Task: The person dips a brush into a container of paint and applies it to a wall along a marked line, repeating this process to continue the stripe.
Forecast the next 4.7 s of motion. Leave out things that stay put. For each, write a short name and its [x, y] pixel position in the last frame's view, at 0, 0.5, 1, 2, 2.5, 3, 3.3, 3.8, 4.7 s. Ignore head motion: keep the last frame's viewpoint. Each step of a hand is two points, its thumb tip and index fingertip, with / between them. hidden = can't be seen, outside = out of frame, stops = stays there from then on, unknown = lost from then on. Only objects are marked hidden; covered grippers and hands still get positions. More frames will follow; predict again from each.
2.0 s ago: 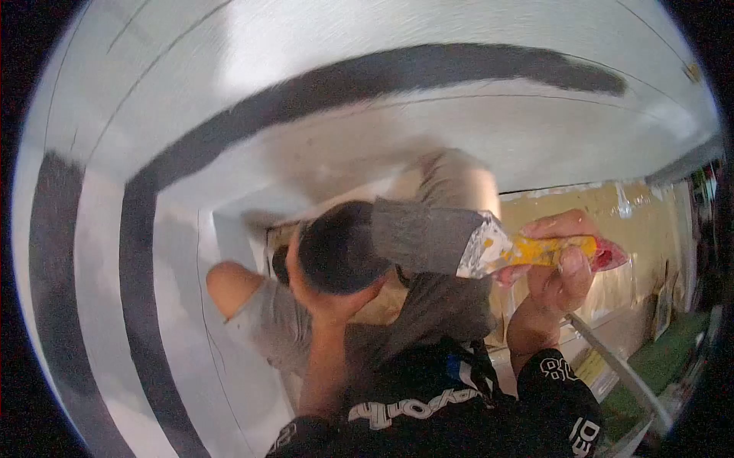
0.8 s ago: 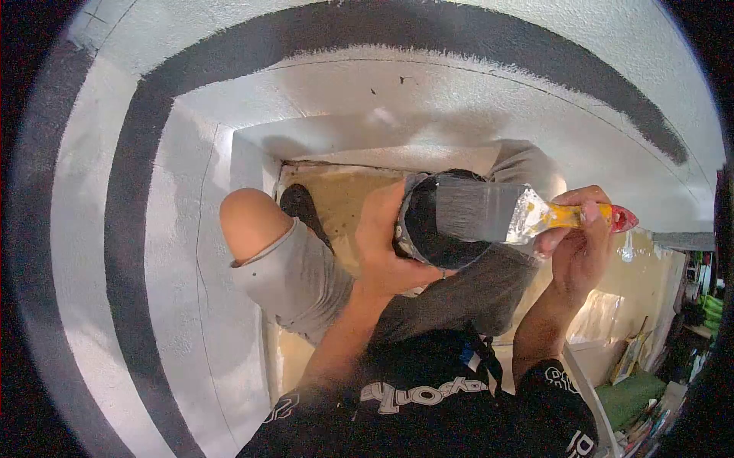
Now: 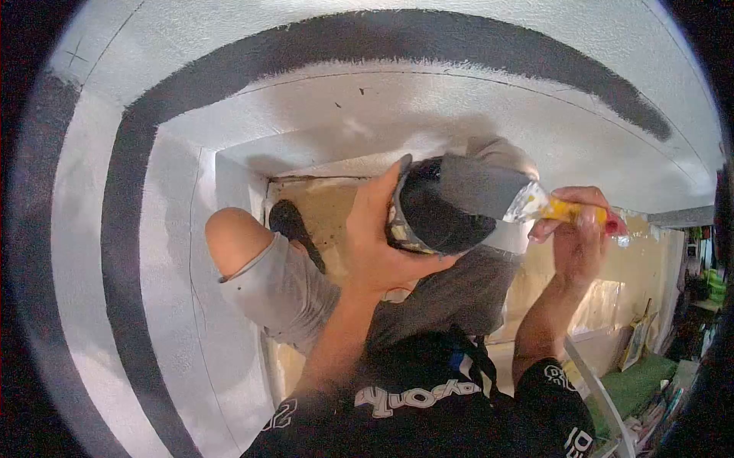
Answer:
paintbrush with yellow handle: [530, 202] [499, 201] [552, 211] [678, 189] [673, 193] [682, 201] [664, 177] [676, 186] [669, 186]
yellow paint container: [440, 208] [434, 204] [455, 204] [533, 181] [526, 186] [533, 189] [518, 188] [518, 191] [487, 189]
left hand: [454, 251]/[397, 161] [454, 251]/[395, 163] [481, 249]/[415, 154] [547, 227]/[505, 146] [546, 233]/[483, 140] [543, 229]/[508, 156] [528, 225]/[492, 158] [539, 238]/[473, 145] [500, 227]/[454, 157]
right hand: [601, 206]/[567, 187] [508, 258]/[512, 209] [585, 219]/[572, 204] [678, 213]/[677, 200] [672, 215]/[673, 201] [679, 218]/[679, 208] [658, 192]/[664, 184] [676, 202]/[676, 192] [671, 215]/[670, 197]

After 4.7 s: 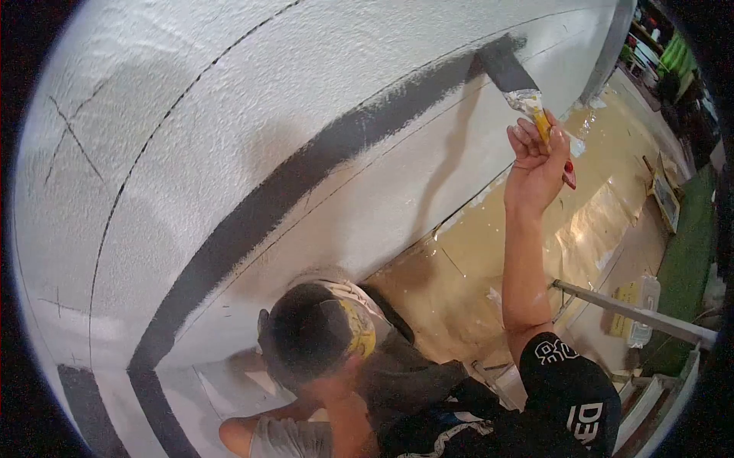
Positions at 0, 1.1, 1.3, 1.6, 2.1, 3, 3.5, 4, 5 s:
paintbrush with yellow handle: [530, 105] [427, 182] [487, 134] [464, 159] [476, 141] [416, 188] [507, 126] [527, 103] [543, 96]
yellow paint container: [318, 332] [286, 358] [285, 361] [284, 358] [281, 361] [276, 362] [275, 359] [275, 353] [285, 350]
left hand: [353, 346]/[276, 334] [294, 363]/[251, 358] [291, 363]/[248, 357] [280, 356]/[238, 349] [291, 376]/[253, 367] [293, 386]/[257, 373] [287, 382]/[251, 365] [285, 380]/[246, 361] [283, 370]/[244, 348]
right hand: [559, 133]/[543, 111] [475, 211]/[452, 179] [516, 167]/[498, 143] [501, 183]/[479, 157] [507, 173]/[488, 150] [462, 201]/[439, 181] [535, 153]/[516, 134] [554, 129]/[537, 112] [564, 120]/[546, 105]

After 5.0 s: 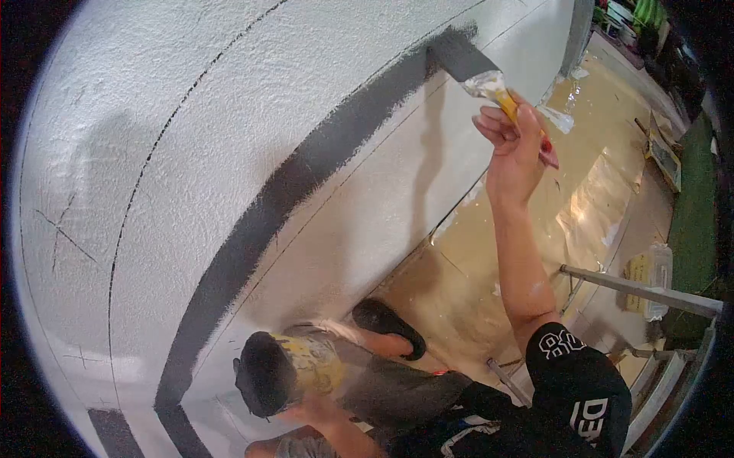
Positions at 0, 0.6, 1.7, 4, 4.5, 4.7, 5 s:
paintbrush with yellow handle: [492, 89] [441, 133] [418, 160] [425, 150] [501, 83] [485, 80] [515, 72]
left hand: [284, 391]/[252, 374] [303, 379]/[259, 377] [299, 390]/[257, 389] unknown
right hand: [520, 111]/[499, 98] [485, 141]/[462, 130] [467, 162]/[443, 148] [464, 170]/[439, 156] [534, 100]/[514, 86] [527, 92]/[509, 80] [546, 90]/[527, 80]

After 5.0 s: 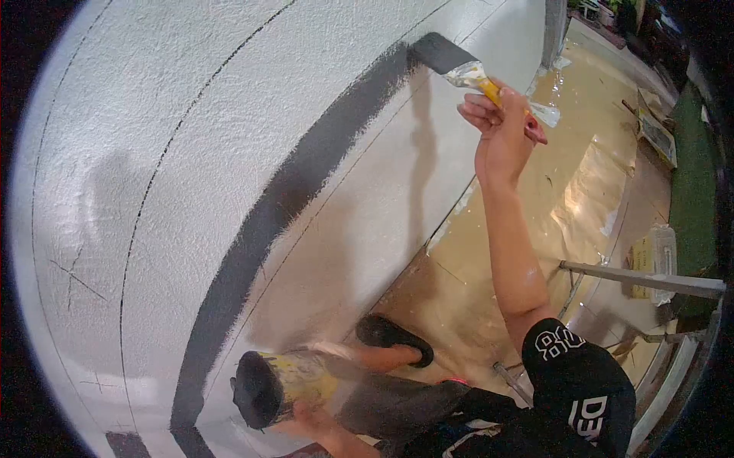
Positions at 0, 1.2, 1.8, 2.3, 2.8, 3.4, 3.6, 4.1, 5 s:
paintbrush with yellow handle: [475, 78] [439, 97] [453, 95] [421, 119] [441, 90] [482, 61] [445, 92] [474, 60] [446, 76]
right hand: [508, 91]/[489, 84] [476, 104]/[453, 97] [480, 112]/[456, 104] [470, 120]/[448, 114] [482, 89]/[462, 82] [509, 74]/[487, 68] [488, 84]/[466, 81] [503, 72]/[483, 65] [486, 76]/[464, 69]

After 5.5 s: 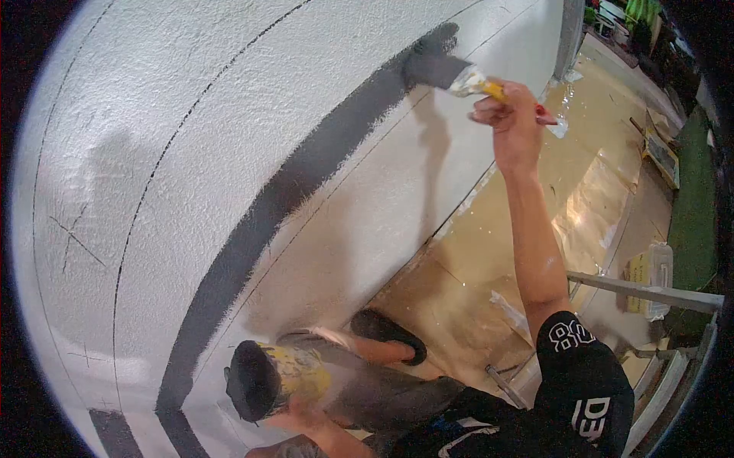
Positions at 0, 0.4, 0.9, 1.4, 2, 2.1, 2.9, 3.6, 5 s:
paintbrush with yellow handle: [476, 84] [457, 108] [326, 258] [385, 201] [345, 240] [353, 237] [350, 224] [282, 297] [287, 380]
yellow paint container: [275, 379] [276, 377] [271, 393] [274, 402] [274, 398] [272, 399] [272, 398] [254, 419] [297, 376]
left hand: [291, 387]/[248, 383] [286, 382]/[250, 382] [289, 401]/[249, 397] [280, 413]/[253, 412] [278, 411]/[254, 410] [283, 409]/[254, 408] [272, 416]/[258, 401] [256, 429]/[236, 424] [319, 388]/[275, 372]
right hand: [512, 85]/[491, 78] [493, 111]/[473, 103] [349, 267]/[341, 254] [405, 223]/[398, 203] [366, 253]/[356, 240] [373, 252]/[365, 238] [381, 234]/[375, 216] [301, 308]/[293, 290] [281, 391]/[288, 364]

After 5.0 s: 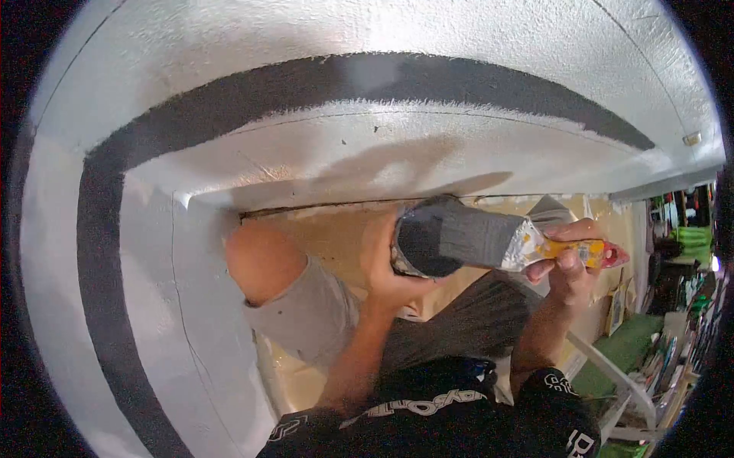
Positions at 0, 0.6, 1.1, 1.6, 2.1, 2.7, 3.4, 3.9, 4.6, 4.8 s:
paintbrush with yellow handle: [528, 245] [524, 269] [537, 295] [551, 274] [553, 271] [542, 254] [545, 250] [549, 242] [570, 227] [578, 226]
yellow paint container: [430, 238] [453, 263] [484, 294] [492, 276] [498, 271] [494, 253] [496, 243] [497, 241] [527, 193] [527, 198]
left hand: [446, 267]/[395, 214] [464, 286]/[425, 236] [484, 307]/[463, 274] [493, 296]/[472, 249] [491, 305]/[483, 229] [495, 290]/[480, 219] [487, 274]/[490, 214] [495, 274]/[485, 207] [537, 225]/[507, 156] [533, 228]/[505, 160]
right hand: [560, 257]/[558, 231] [554, 264]/[546, 252] [540, 295]/[542, 284] [576, 266]/[566, 261] [569, 300]/[568, 275] [550, 285]/[550, 268] [575, 239]/[559, 236] [580, 224]/[566, 226] [596, 238]/[584, 228] [603, 241]/[591, 231]

